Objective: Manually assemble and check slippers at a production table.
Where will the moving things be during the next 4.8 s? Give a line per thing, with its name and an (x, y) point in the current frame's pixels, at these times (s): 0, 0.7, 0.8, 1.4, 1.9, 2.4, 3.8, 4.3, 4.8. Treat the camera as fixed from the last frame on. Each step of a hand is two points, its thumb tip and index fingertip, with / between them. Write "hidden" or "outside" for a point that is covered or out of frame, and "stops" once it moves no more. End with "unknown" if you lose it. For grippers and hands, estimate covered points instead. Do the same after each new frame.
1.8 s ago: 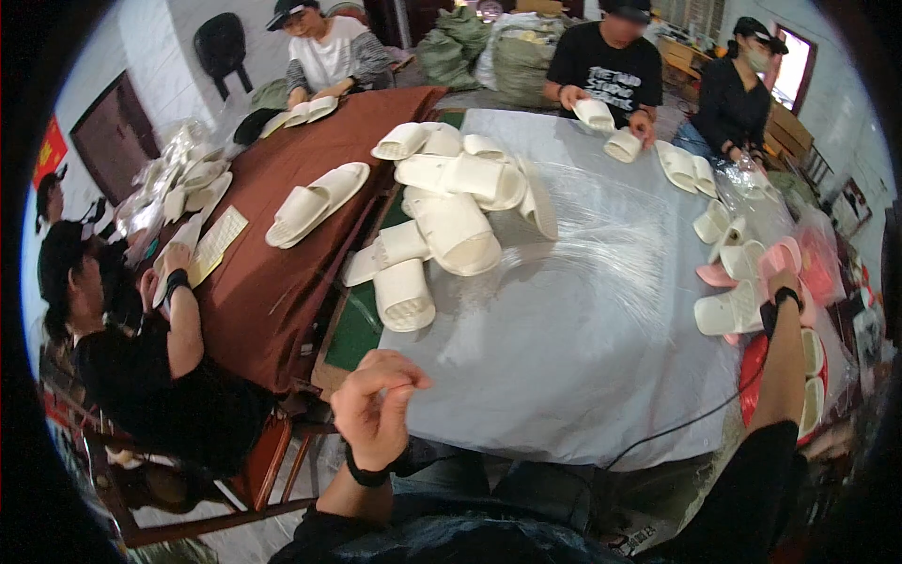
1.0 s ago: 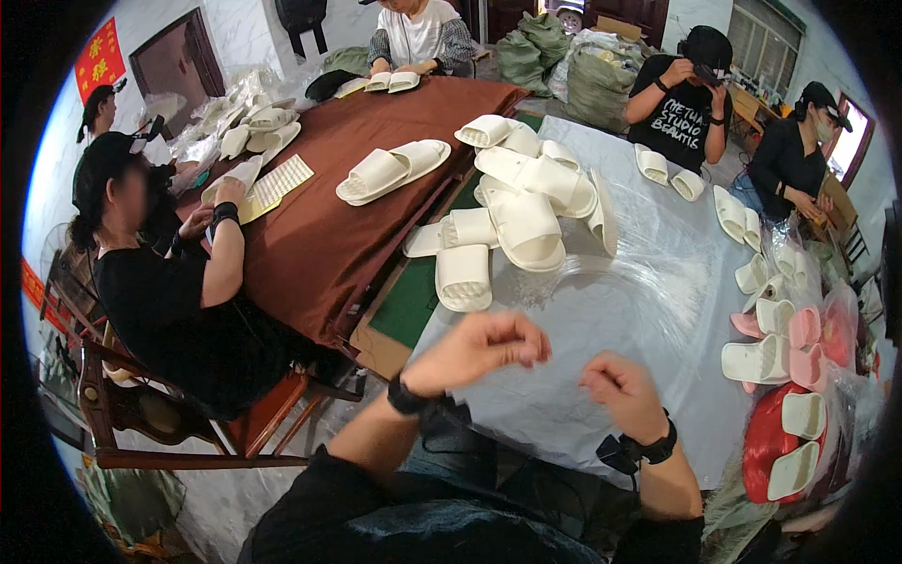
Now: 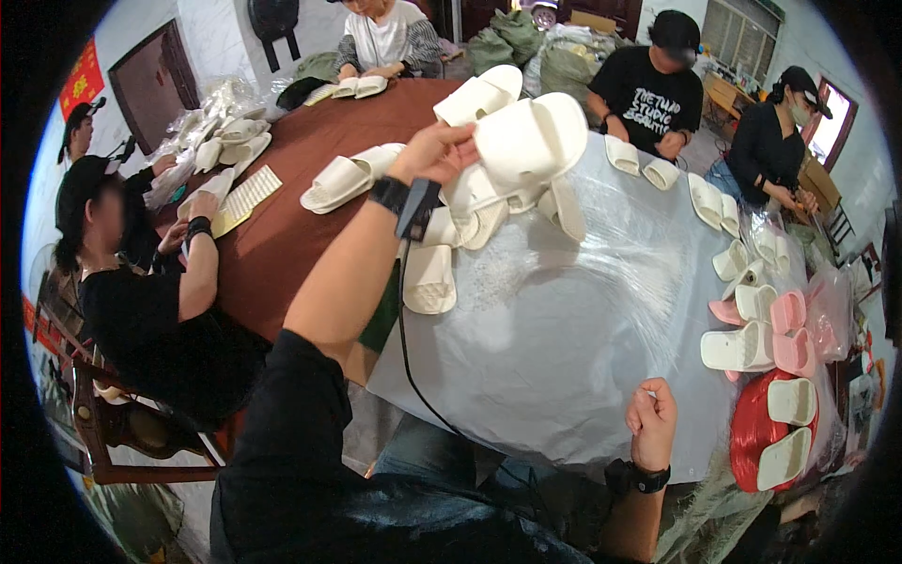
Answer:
white slide slipper: (478, 99) (518, 387) (519, 393) (519, 393) (523, 398) (518, 410) (538, 390) (542, 377) (541, 378)
white slide slipper: (520, 151) (586, 410) (587, 421) (587, 421) (587, 421) (585, 379) (597, 370) stops
left hand: (472, 130)/(481, 120) (575, 402)/(567, 365) (563, 404)/(562, 372) (523, 333)/(527, 315) (539, 335)/(541, 325) (554, 387)/(563, 345) (557, 339)/(559, 332) (551, 334)/(556, 330) (543, 336)/(552, 331)
right hand: (643, 391)/(641, 394) (633, 351)/(633, 357) (642, 354)/(644, 359) (829, 376)/(830, 372) (616, 433)/(614, 430) (586, 379)/(587, 386) (548, 355)/(549, 361) (554, 341)/(549, 345) (554, 337)/(546, 338)

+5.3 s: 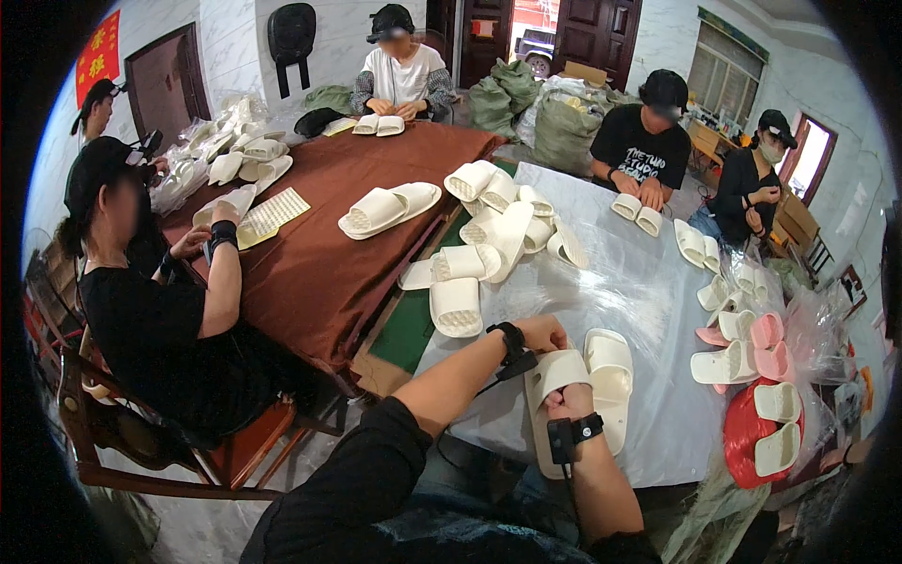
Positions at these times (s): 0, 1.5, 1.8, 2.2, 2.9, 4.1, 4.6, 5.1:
white slide slipper: (554, 396) (559, 415) stops
thin clear plastic tie: hidden hidden hidden hidden (600, 325) (582, 338) stops
left hand: (559, 356)/(562, 353) (610, 328)/(611, 330) (608, 346)/(608, 346) (611, 351)/(610, 350) (602, 323)/(601, 326) (577, 329)/(578, 332) stops
right hand: (569, 361)/(562, 363) (609, 408)/(607, 407) (606, 393)/(603, 390) (598, 392)/(598, 385) (607, 334)/(604, 321) (587, 338)/(588, 340) stops

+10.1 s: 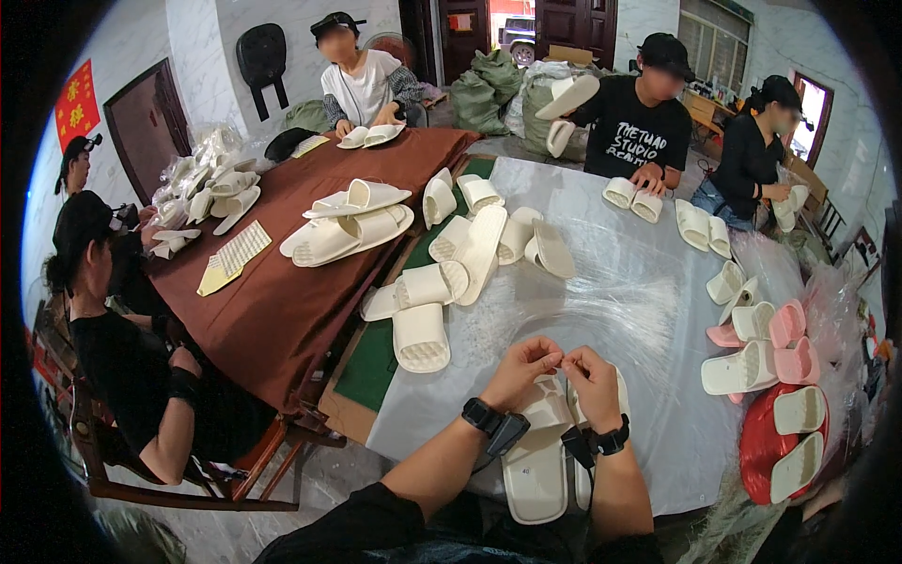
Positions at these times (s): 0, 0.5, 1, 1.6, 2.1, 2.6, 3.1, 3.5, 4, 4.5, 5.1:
white slide slipper: (585, 430) (585, 430) (585, 430) (585, 430) (585, 430) (585, 430) (585, 430) (585, 430) (585, 430) (585, 430) (602, 436)
left hand: (558, 355)/(559, 356) (559, 357)/(561, 359) (559, 355)/(562, 356) (555, 350)/(558, 351) (557, 354)/(558, 355) (555, 346)/(559, 349) (560, 349)/(563, 351) (561, 358)/(563, 358) (560, 358)/(562, 358) (531, 326)/(533, 330) (438, 363)/(436, 366)
right hand: (568, 364)/(570, 364) (567, 365)/(570, 366) (568, 363)/(570, 363) (570, 363)/(572, 363) (570, 363)/(573, 363) (568, 363)/(568, 363) (572, 365)/(573, 359) (566, 368)/(572, 364) (567, 368)/(572, 365) (568, 366)/(571, 357) (584, 452)/(584, 438)

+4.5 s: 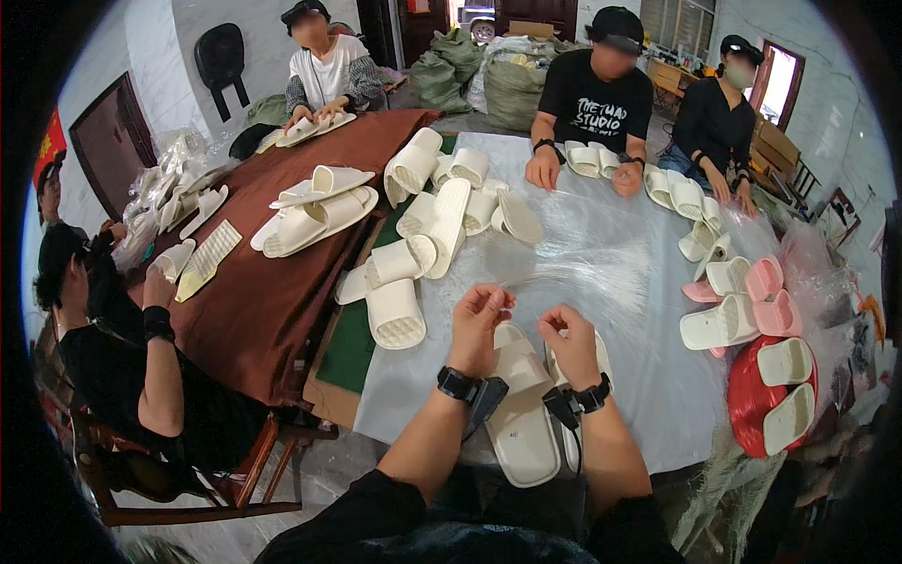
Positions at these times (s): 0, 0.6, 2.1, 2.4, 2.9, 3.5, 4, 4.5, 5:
white slide slipper: (519, 409) (519, 409) (773, 268) (728, 278) (729, 288) stops
white slide slipper: (575, 395) (583, 394) (806, 267) (773, 273) (779, 322) stops
white textured slide slipper: (344, 210) (344, 210) (344, 210) (344, 210) (344, 210) (344, 210) (346, 214) (370, 252) (541, 363)
white textured slide slipper: (296, 226) (296, 226) (296, 226) (296, 226) (296, 226) (296, 226) (289, 237) (309, 278) (434, 355)
left hand: (500, 292)/(503, 296) (404, 328)/(403, 332) (315, 375)/(321, 378) (346, 382)/(356, 383) (428, 367)/(432, 370) (411, 347)/(413, 344) (325, 239)/(314, 219) (340, 290)/(319, 255) (490, 385)/(481, 359)
right hand: (542, 330)/(545, 321) (568, 414)/(566, 399) (791, 256)/(806, 253) (781, 276)/(794, 262) (661, 265)/(655, 231) (467, 389)/(464, 393) (543, 388)/(544, 395) (528, 349)/(528, 353) (589, 373)/(588, 376)

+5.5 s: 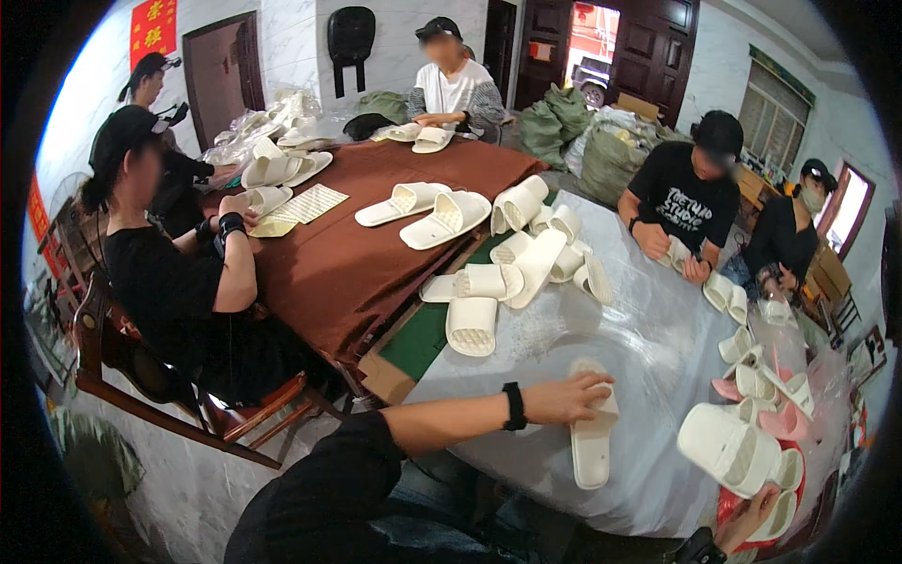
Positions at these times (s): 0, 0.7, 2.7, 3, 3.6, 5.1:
white textured slide slipper: (730, 451) (541, 424) (533, 431) (535, 429) (536, 427) (548, 440)
white textured slide slipper: (592, 423) (584, 427) (584, 427) (584, 427) (584, 427) (611, 417)
left hand: (578, 421)/(590, 413) (542, 435)/(546, 382) (562, 387)/(556, 382) (566, 386)/(564, 381) (574, 380)/(567, 376) (602, 379)/(599, 379)
right hand: (766, 487)/(767, 485) (601, 381)/(604, 382) (548, 432)/(554, 428) (549, 421)/(554, 426) (552, 420)/(555, 421) (582, 483)/(584, 475)

